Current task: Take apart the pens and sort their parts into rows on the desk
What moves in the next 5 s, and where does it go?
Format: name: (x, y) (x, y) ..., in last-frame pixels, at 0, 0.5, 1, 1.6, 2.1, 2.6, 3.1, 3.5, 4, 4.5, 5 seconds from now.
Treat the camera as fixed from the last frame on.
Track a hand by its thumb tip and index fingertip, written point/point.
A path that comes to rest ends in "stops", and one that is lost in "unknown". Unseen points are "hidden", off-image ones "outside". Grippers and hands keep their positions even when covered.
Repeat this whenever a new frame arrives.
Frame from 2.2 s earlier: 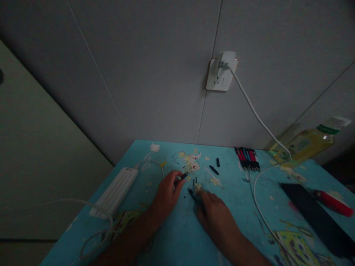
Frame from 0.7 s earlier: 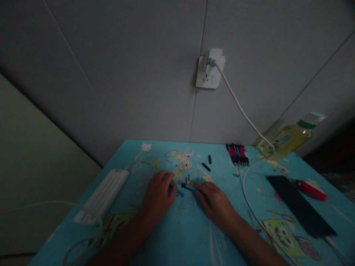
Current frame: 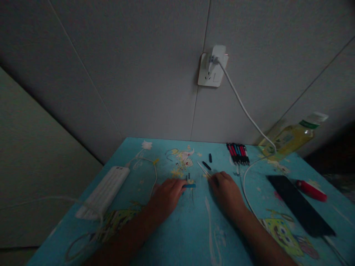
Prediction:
blue pen barrel with black clicker: (187, 186) (181, 178) (179, 186) (171, 184) (173, 185) (170, 182) (169, 180) (170, 182) (172, 184) (172, 184) (169, 180)
white ink refill: (202, 169) (202, 169) (202, 169) (202, 169) (202, 169) (202, 169) (202, 168) (193, 173) (190, 178) (188, 179) (194, 179)
left hand: (184, 189)/(188, 186) (180, 184)/(185, 176) (184, 188)/(182, 193) (188, 193)/(191, 192) (189, 195)/(189, 200) (185, 185)/(187, 192) (183, 182)/(183, 196) (191, 192)/(195, 195) (192, 195)/(195, 201) (192, 195)/(194, 201) (183, 184)/(188, 185)
right hand: (213, 179)/(213, 182) (211, 177)/(211, 178) (194, 148)/(194, 150) (195, 195)/(187, 184) (196, 201)/(187, 191) (213, 178)/(212, 178) (214, 176)/(212, 179) (201, 189)/(195, 187) (198, 195)/(194, 196) (198, 198)/(190, 192) (211, 186)/(203, 181)

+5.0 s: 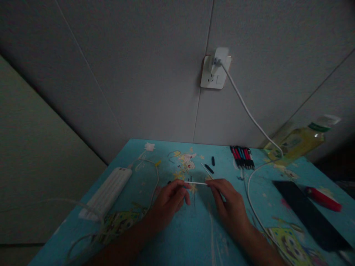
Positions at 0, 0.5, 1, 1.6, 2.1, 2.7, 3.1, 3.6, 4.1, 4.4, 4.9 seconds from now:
white ink refill: (196, 183) (195, 194) (194, 192) (193, 196) (191, 186) (189, 184) (191, 188) (190, 190) hidden hidden hidden
black pen grip section: (209, 168) (209, 168) (209, 168) (209, 168) (209, 168) (205, 180) (204, 182) (199, 186) (193, 196) (195, 199) (197, 198)
left hand: (185, 187)/(189, 189) (191, 200)/(193, 196) (189, 197)/(190, 193) (190, 200)/(190, 197) (185, 190)/(184, 193) (184, 189)/(186, 190) (185, 192)/(185, 194) (186, 193)/(187, 195) (191, 205)/(189, 197) (190, 203)/(190, 201) (190, 201)/(190, 200)
right hand: (214, 190)/(205, 185) (208, 197)/(199, 192) (205, 194)/(201, 194) (201, 196)/(201, 200) (214, 172)/(212, 170) (214, 183)/(212, 179) (213, 185)/(211, 180) (210, 188)/(206, 184) (200, 199)/(198, 198) (200, 200)/(198, 201) (200, 204)/(197, 198)

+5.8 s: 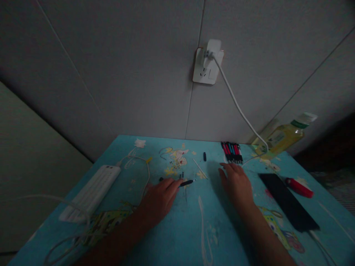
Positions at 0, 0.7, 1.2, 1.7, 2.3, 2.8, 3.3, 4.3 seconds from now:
blue pen barrel with black clicker: (178, 184) (177, 183) (177, 183) (180, 185) (163, 181) (162, 179) (162, 179) hidden
black pen grip section: (187, 183) (185, 180) (186, 181) (188, 184) (189, 189) (188, 187) stops
small silver pen tip: hidden hidden (202, 174) (195, 182) hidden hidden hidden hidden
right hand: (221, 170)/(220, 165) (233, 173)/(231, 173) (206, 177)/(202, 175) (198, 184)/(195, 183) (196, 187)/(197, 196) (196, 188)/(195, 190) stops

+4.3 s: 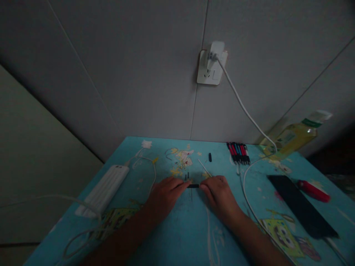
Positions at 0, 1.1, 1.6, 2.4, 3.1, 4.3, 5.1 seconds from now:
blue pen barrel with black clicker: hidden (170, 183) (169, 182) (170, 182) (168, 181) (179, 180) (180, 186)
black pen grip section: (194, 186) (192, 191) (191, 190) (191, 190) (193, 192) (183, 198) (189, 200)
left hand: (183, 190)/(190, 183) (185, 193)/(188, 194) (186, 195)/(188, 191) (186, 195)/(187, 191) (187, 195)/(188, 191) (179, 175)/(173, 164) (175, 185)/(169, 171)
right hand: (201, 187)/(200, 190) (200, 194)/(194, 190) (199, 191)/(195, 189) (199, 191)/(195, 189) (199, 193)/(197, 195) (186, 210)/(190, 215) (187, 205)/(188, 213)

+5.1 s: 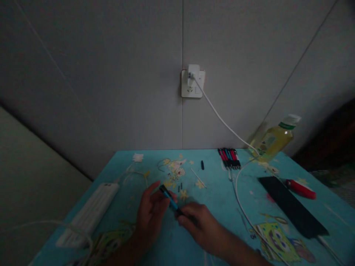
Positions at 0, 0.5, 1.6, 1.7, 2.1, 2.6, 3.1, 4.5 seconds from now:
blue pen barrel with black clicker: (170, 199) (179, 186) (182, 199) (180, 199) (172, 202) (161, 197) (161, 197) (158, 194)
black pen grip section: (180, 214) (196, 190) (197, 189) (195, 191) (185, 203) (182, 206) (182, 205) (197, 187)
small silver pen tip: hidden (206, 194) (205, 185) (203, 187) (198, 195) (191, 205) hidden hidden
left hand: (164, 200)/(158, 185) (163, 190)/(160, 188) (180, 205)/(184, 201) (179, 206)/(183, 199) (176, 208)/(181, 203) (179, 210)/(178, 210) (178, 209)/(179, 207) (171, 199)/(171, 203)
right hand: (178, 219)/(180, 228) (196, 194)/(192, 190) (197, 192)/(193, 191) (192, 197)/(188, 195) (188, 201)/(188, 215) (187, 211)/(182, 208) (189, 203)/(186, 210) (198, 191)/(195, 187)

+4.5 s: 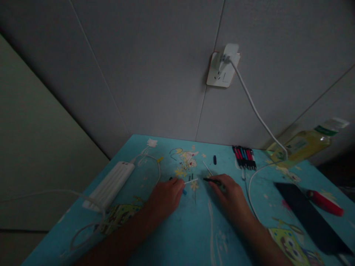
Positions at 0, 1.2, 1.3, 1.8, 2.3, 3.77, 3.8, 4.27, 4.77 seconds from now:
blue pen barrel with black clicker: (171, 180) (170, 187) (170, 186) (172, 184) (173, 182) (173, 182) (173, 182) (172, 180) (171, 179)
white ink refill: (190, 182) (171, 163) (172, 163) (183, 175) (194, 187) (193, 190) (194, 190) (192, 187) (192, 183)
small pen spring: (192, 176) hidden hidden (200, 184) (199, 184) (198, 188) (198, 188) hidden hidden
left hand: (183, 187)/(182, 190) (170, 167)/(174, 179) (172, 167)/(178, 174) (176, 174)/(178, 185) (188, 192)/(191, 191) (188, 194)/(192, 194) (188, 194)/(192, 194) (188, 190)/(187, 193) (183, 187)/(188, 184)
right hand: (212, 184)/(208, 180) (198, 178)/(196, 178) (199, 178)/(198, 180) (205, 183)/(201, 182) (206, 190)/(203, 183) (205, 192)/(200, 186) (205, 192)/(200, 186) (209, 186)/(206, 179) (210, 185)/(206, 181)

